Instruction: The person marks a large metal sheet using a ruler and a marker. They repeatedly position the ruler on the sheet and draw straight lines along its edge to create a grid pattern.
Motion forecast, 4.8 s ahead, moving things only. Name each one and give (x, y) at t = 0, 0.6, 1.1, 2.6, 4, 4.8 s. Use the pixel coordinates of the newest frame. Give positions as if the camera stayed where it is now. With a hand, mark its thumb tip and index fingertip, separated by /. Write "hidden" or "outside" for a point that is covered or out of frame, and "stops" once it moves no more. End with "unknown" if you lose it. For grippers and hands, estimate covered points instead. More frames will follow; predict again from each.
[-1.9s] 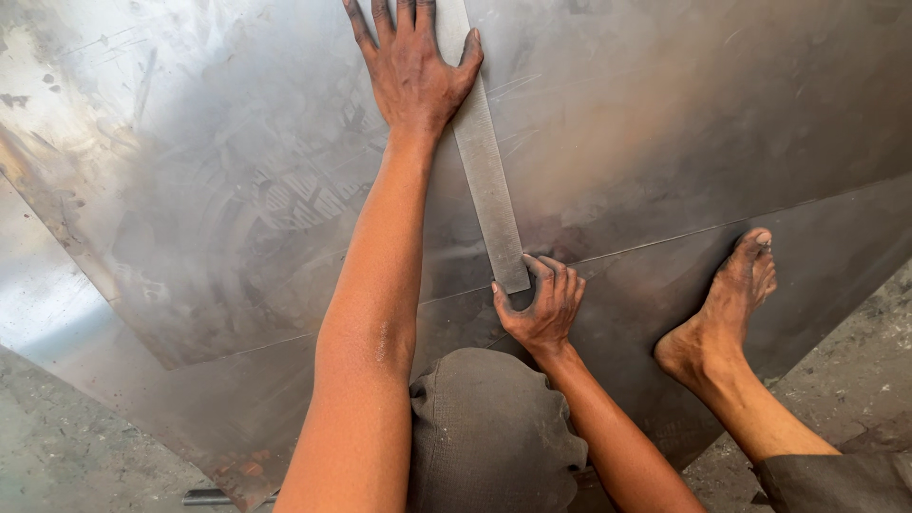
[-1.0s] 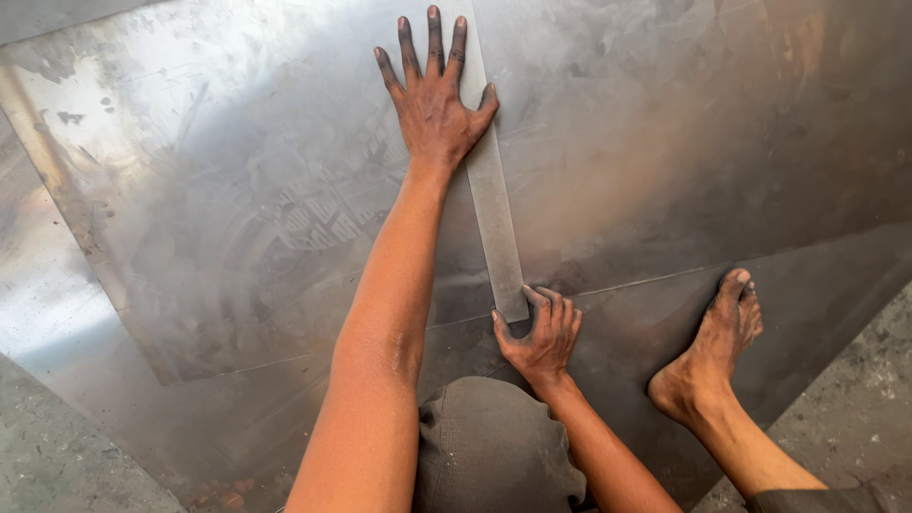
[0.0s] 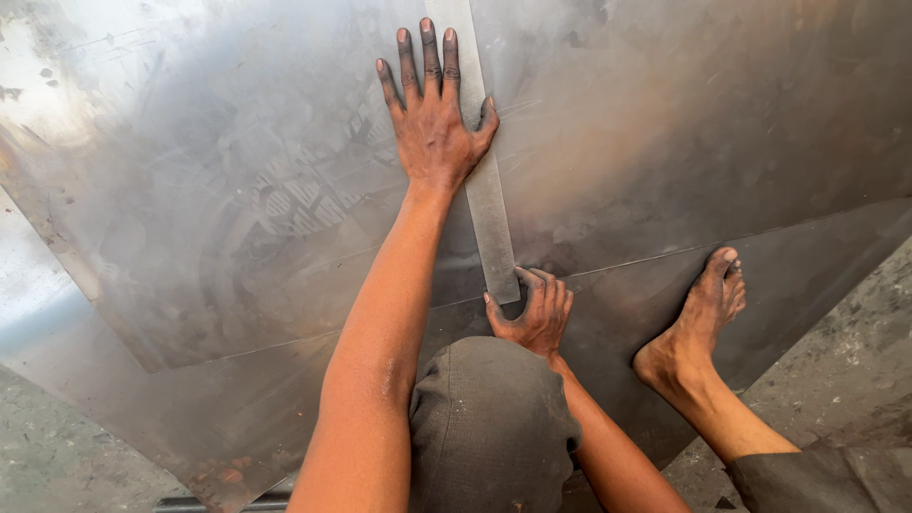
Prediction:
L-shaped steel square ruler: (482, 164) (474, 123) (477, 119) (483, 168) (445, 61) (342, 197)
small yellow marker: hidden outside hidden hidden hidden (464, 196)
large rectangular metal sheet: (477, 131) (477, 131) (477, 131) (477, 131) (463, 90) (435, 158)
left hand: (489, 102)/(446, 30) (481, 96)/(449, 32) (485, 102)/(453, 38) (479, 99)/(449, 39) (188, 302)/(158, 319) (252, 307)/(226, 272)
right hand: (487, 299)/(519, 271) outside (509, 154)/(509, 121) (537, 304)/(519, 274) (496, 284)/(507, 259) (459, 207)/(462, 187)

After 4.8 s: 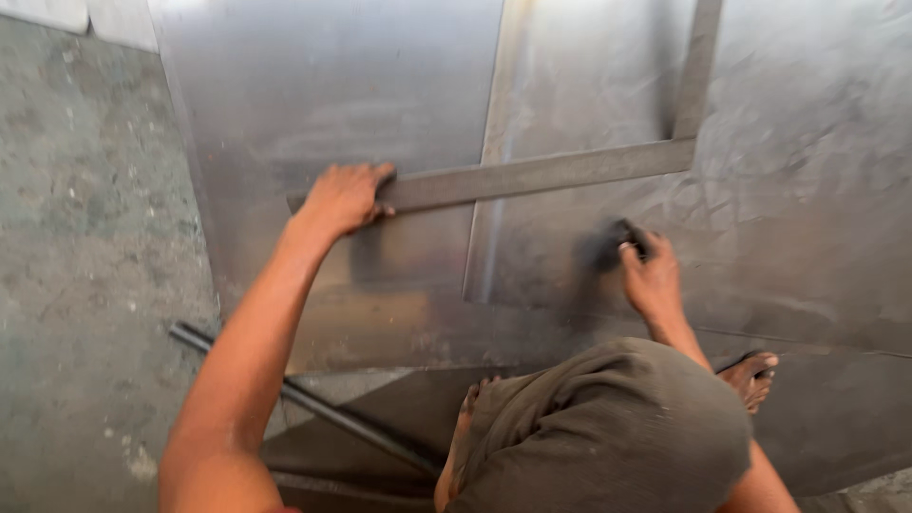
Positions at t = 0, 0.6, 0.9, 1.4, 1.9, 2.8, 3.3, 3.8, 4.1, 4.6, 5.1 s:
L-shaped steel square ruler: (534, 175) (504, 217) (502, 217) (496, 216) (504, 218) (483, 178) (475, 180) (477, 169) (482, 162) (475, 179) (477, 181)
small yellow marker: (631, 237) (551, 257) (512, 253) (496, 240) (494, 351) hidden hidden hidden hidden hidden hidden
left hand: (393, 211)/(388, 168) (389, 224)/(372, 180) (393, 227)/(376, 183) (395, 227)/(378, 180) (394, 221)/(371, 178) (500, 175)/(459, 149) unknown
right hand: (624, 242)/(632, 229) (544, 259)/(546, 246) (506, 258)/(510, 244) (492, 247)/(496, 237) (493, 346)/(499, 326) (443, 324)/(488, 278) (447, 306)/(486, 277) (448, 308)/(486, 280) stops

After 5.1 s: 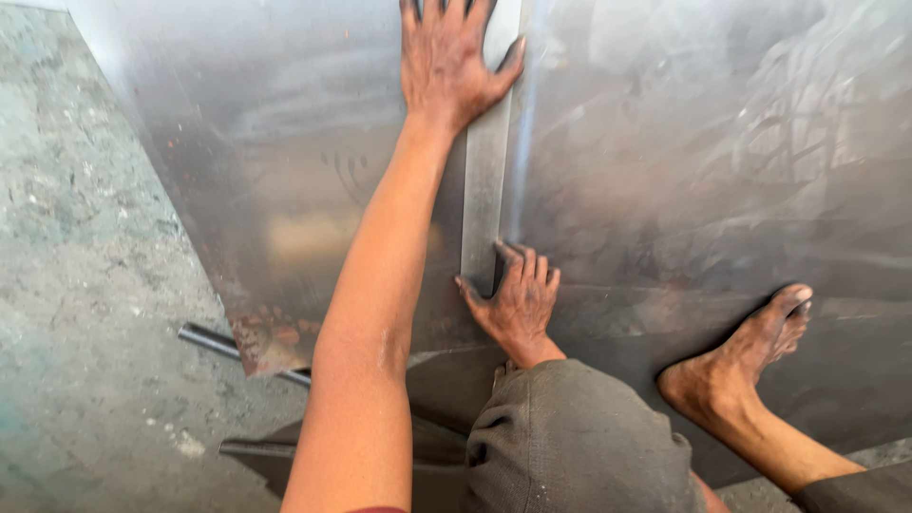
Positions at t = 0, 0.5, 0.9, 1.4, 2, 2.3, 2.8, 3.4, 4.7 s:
L-shaped steel square ruler: (489, 125) (490, 116) (495, 85) (498, 61) (498, 61) (500, 62) (500, 67) (498, 89) (471, 49)
small yellow marker: hidden hidden hidden outside outside outside hidden hidden (802, 101)
right hand: (459, 281)/(503, 244) (457, 282)/(502, 245) (504, 270)/(523, 228) outside outside outside unknown

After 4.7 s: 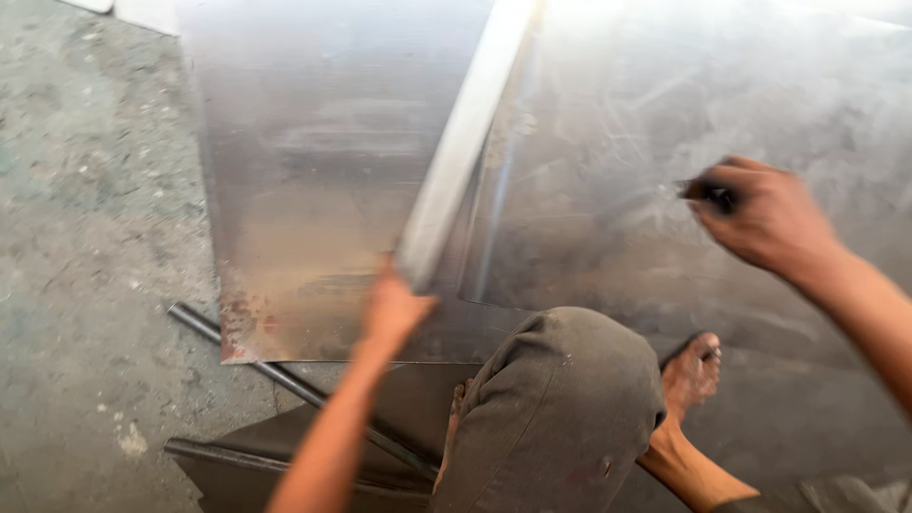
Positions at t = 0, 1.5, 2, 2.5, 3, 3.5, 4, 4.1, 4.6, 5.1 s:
L-shaped steel square ruler: (467, 125) (601, 240) (605, 239) (629, 240) (661, 241) stops
small yellow marker: (695, 191) hidden (749, 308) hidden hidden hidden hidden hidden hidden hidden
left hand: (433, 294)/(381, 255) (426, 232)/(420, 191) (439, 230)/(432, 190) (532, 215)/(545, 190) (575, 224)/(585, 210) (565, 222)/(579, 206) (566, 219)/(578, 208) (568, 218)/(580, 208) (571, 218)/(581, 206) (573, 213)/(580, 205)
right hand: (694, 205)/(702, 193) (761, 285)/(758, 282) (742, 312)/(749, 304) (789, 298)/(794, 306) (818, 291)/(818, 294) (813, 302)/(810, 298) (821, 304)/(814, 300) stops

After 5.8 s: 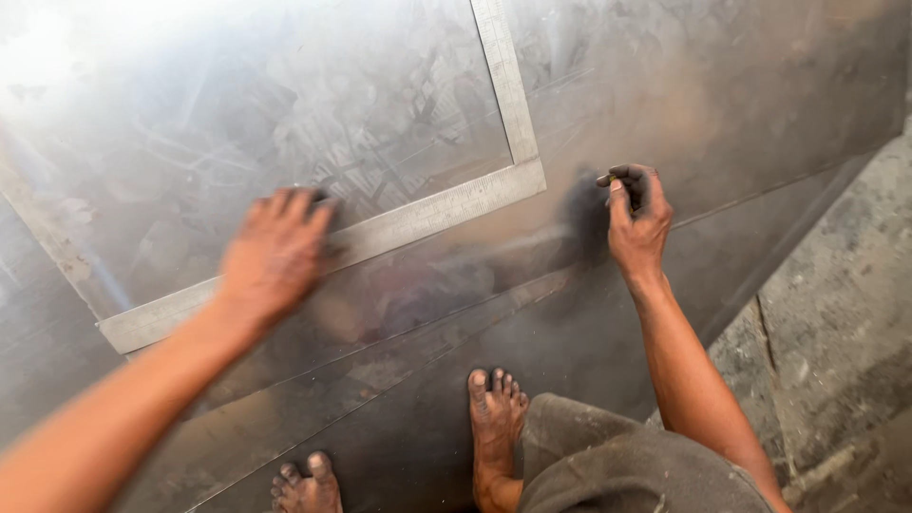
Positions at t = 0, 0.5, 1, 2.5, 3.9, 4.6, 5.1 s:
L-shaped steel square ruler: (363, 239) (407, 212) (409, 212) (413, 190) (386, 232) (384, 231) (370, 234)
small yellow marker: (610, 180) hidden hidden (602, 156) (568, 193) (570, 197) (572, 174)
left hand: (337, 249)/(329, 201) (433, 229)/(412, 190) (440, 224)/(421, 188) (441, 211)/(432, 179) (416, 245)/(395, 216) stops
right hand: (607, 178)/(609, 166) (558, 184)/(584, 200) (555, 181)/(578, 191) (575, 166)/(591, 138) (560, 200)/(563, 191) (562, 203)/(564, 188) (566, 249)/(569, 250)

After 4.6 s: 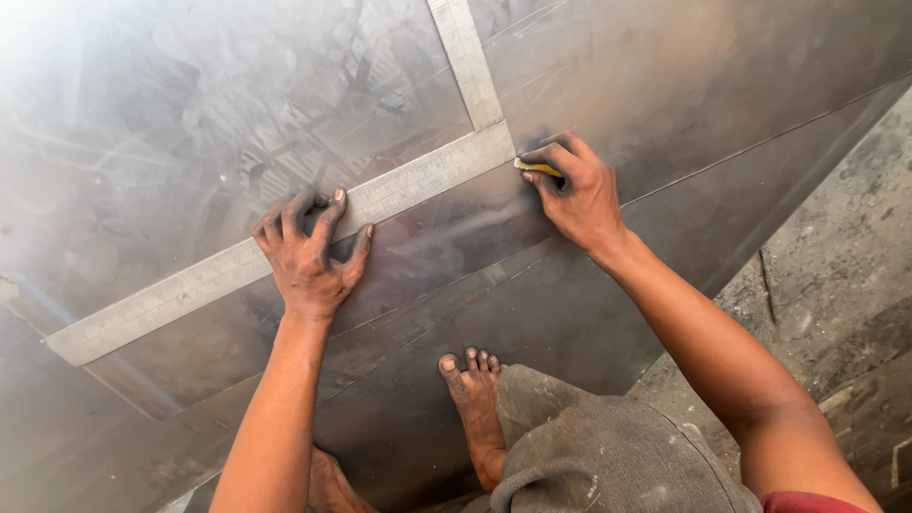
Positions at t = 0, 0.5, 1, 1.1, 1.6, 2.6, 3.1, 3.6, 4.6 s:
L-shaped steel square ruler: (335, 218) (320, 222) (311, 221) (310, 221) (314, 149) (444, 65) (449, 71) (438, 63) outside
small yellow marker: (537, 167) (539, 139) (541, 111) (527, 115) (540, 89) hidden hidden (531, 262) outside
left hand: (371, 230)/(344, 201) (369, 228)/(341, 197) (301, 253)/(242, 216) (275, 267)/(209, 236) (289, 239)/(215, 230) outside outside (439, 69)/(370, 29) (77, 5)/outside
right hand: (529, 173)/(530, 157) (539, 220)/(542, 221) (518, 121)/(532, 104) (499, 127)/(519, 105) (508, 100)/(522, 71) (492, 262)/(536, 233) (493, 265)/(533, 239) (481, 275)/(516, 229) (506, 26)/outside

